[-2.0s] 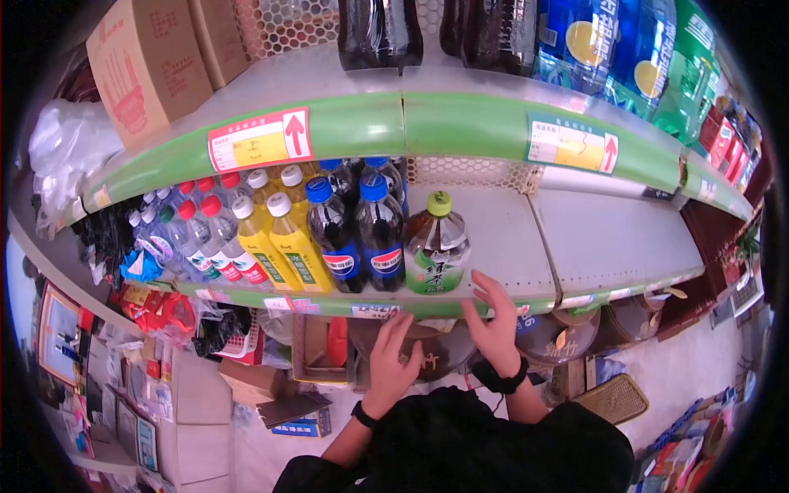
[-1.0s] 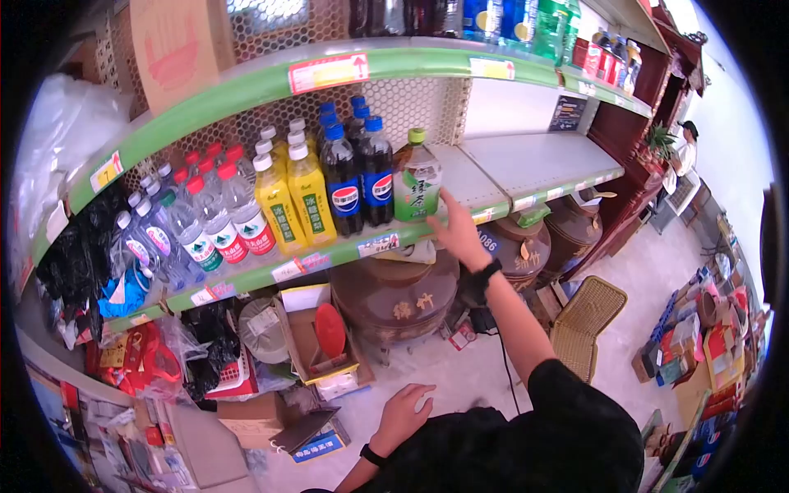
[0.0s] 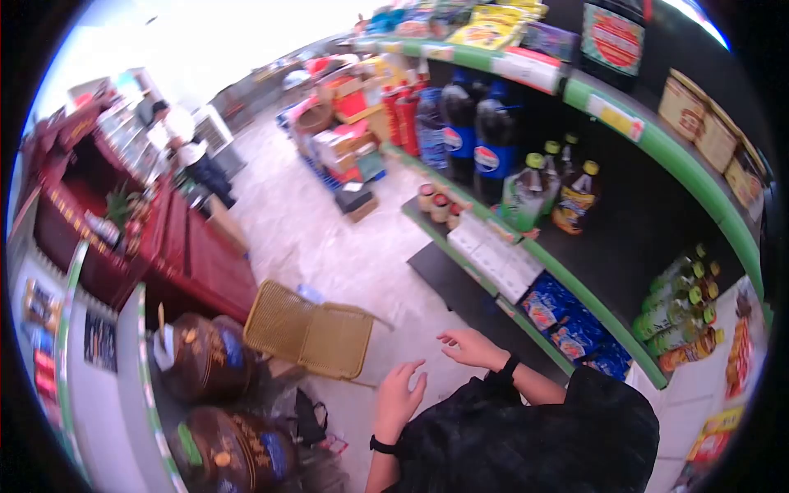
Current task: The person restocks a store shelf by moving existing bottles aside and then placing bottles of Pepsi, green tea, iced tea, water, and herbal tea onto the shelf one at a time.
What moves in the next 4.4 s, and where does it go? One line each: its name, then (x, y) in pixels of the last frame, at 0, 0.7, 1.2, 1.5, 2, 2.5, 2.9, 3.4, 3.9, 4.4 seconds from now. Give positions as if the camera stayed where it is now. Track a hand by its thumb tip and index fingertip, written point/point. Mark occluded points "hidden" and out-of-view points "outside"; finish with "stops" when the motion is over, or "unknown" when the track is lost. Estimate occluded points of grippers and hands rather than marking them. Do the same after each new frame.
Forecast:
green tea bottle with green cap: (524, 197) (524, 197) (533, 197) (531, 194) (530, 185) (539, 206) (530, 261) (419, 365) (311, 472) outside
left hand: (425, 375)/(421, 362) (529, 240)/(537, 220) (520, 194)/(522, 164) (522, 200)/(525, 169) (524, 201)/(527, 171) (529, 203)/(531, 169) (514, 271)/(512, 223) (421, 386)/(401, 355) outside/(287, 483) outside
right hand: (444, 350)/(441, 339) (574, 229)/(583, 218) (518, 211)/(545, 198) (532, 212)/(547, 204) (570, 213)/(600, 195) (524, 215)/(555, 198) (513, 270)/(548, 240) (428, 385)/(429, 341) (327, 490)/(285, 462) outside

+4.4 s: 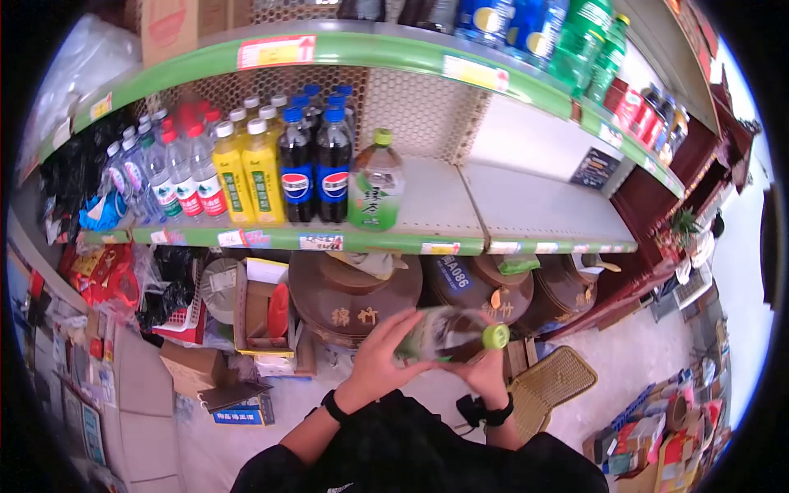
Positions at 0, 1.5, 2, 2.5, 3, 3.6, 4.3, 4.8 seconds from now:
green tea bottle with green cap: (446, 336) (379, 150) (375, 150) (378, 158) (374, 157) (379, 147) stops
left hand: (431, 363)/(418, 312) (444, 218)/(435, 193) (442, 221)/(432, 203) (442, 223)/(430, 212) (441, 223)/(429, 213) (387, 318)/(394, 303) (447, 364)/(467, 355) outside
right hand: (434, 367)/(467, 312) (403, 175)/(396, 145) (394, 153)/(380, 146) (381, 126)/(367, 127) (375, 130)/(362, 134) (482, 156)/(466, 155) (461, 431)/(463, 425) outside

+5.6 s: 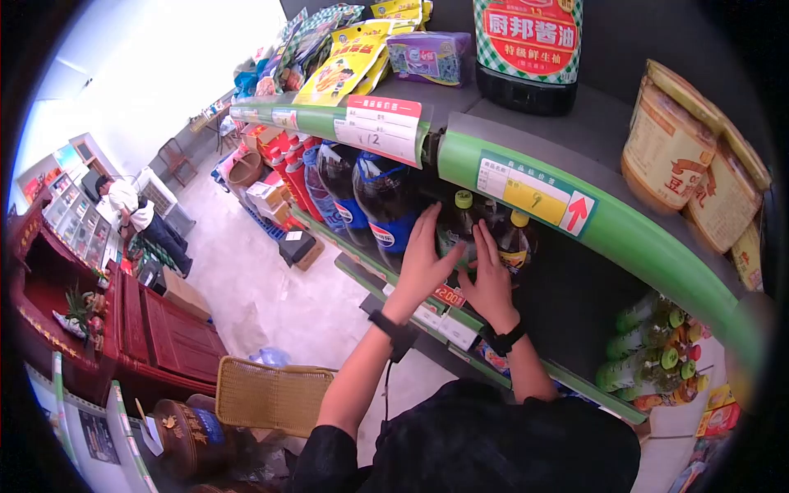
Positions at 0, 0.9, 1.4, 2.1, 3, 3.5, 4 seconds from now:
green tea bottle with green cap: (457, 232) (452, 271) (356, 371) outside hidden hidden hidden
left hand: (460, 244)/(438, 205) (461, 294)/(451, 260) (367, 393)/(337, 369) outside unknown
right hand: (463, 271)/(477, 227) (465, 285)/(469, 243) (381, 371)/(348, 343) outside unknown

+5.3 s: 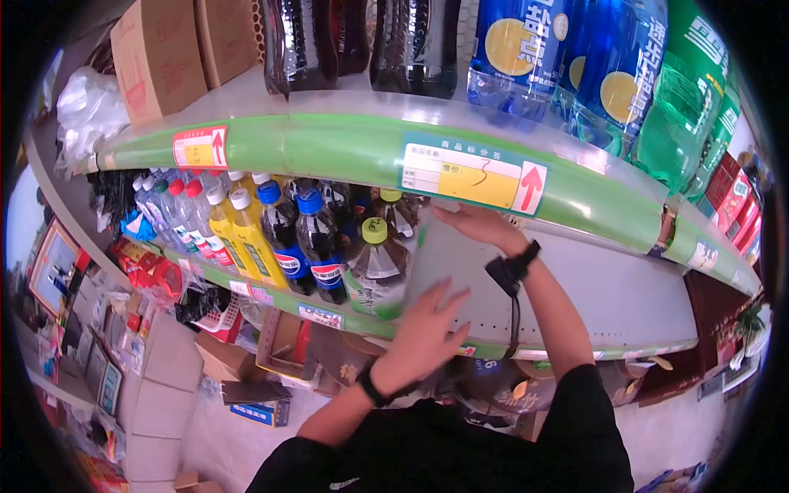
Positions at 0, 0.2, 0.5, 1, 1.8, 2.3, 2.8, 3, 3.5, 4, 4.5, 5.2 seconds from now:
left hand: (466, 327)/(469, 290) (407, 408)/(415, 393) (353, 413)/(358, 405) (376, 490)/(379, 489) unknown
right hand: (434, 211)/(437, 192) (465, 306)/(455, 285) (341, 449)/(340, 423) outside/(324, 484) unknown

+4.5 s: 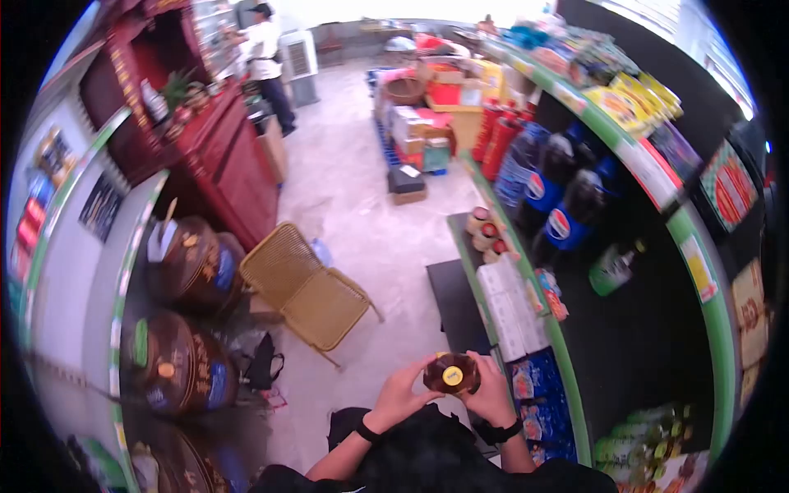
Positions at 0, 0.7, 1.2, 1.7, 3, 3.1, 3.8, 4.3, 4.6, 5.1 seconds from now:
iced tea bottle with yellow cap: (451, 373) (226, 462) (126, 453) (95, 436) stops
left hand: (443, 395)/(434, 355) (232, 481)/(202, 462) (140, 473)/(119, 471) (105, 447)/(94, 454) (154, 492)/(150, 491) outside (218, 476)/(216, 470) (435, 420)/(436, 409) (501, 394)/(508, 381) (607, 281)/(614, 258)
right hand: (456, 388)/(469, 353) (238, 469)/(216, 444) (138, 462)/(111, 435) (100, 433)/(79, 417) (109, 448)/(94, 430) (138, 459)/(128, 443) (276, 468)/(273, 458) (413, 404)/(408, 398) (479, 386)/(477, 374) (611, 289)/(629, 283)

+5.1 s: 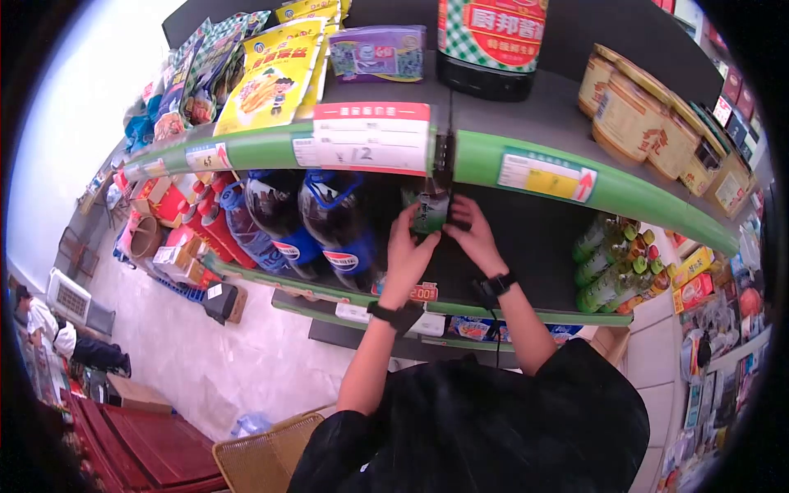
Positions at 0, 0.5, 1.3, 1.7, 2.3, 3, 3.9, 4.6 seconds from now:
green tea bottle with green cap: (428, 207) (436, 219) (492, 261) (505, 314) outside hidden hidden hidden
left hand: (434, 234)/(418, 206) (439, 216)/(415, 192) (500, 302)/(473, 265) (521, 382)/(497, 355) outside unknown
right hand: (445, 226)/(453, 200) (431, 215)/(439, 197) (488, 288)/(512, 239) (514, 357)/(531, 301) outside unknown

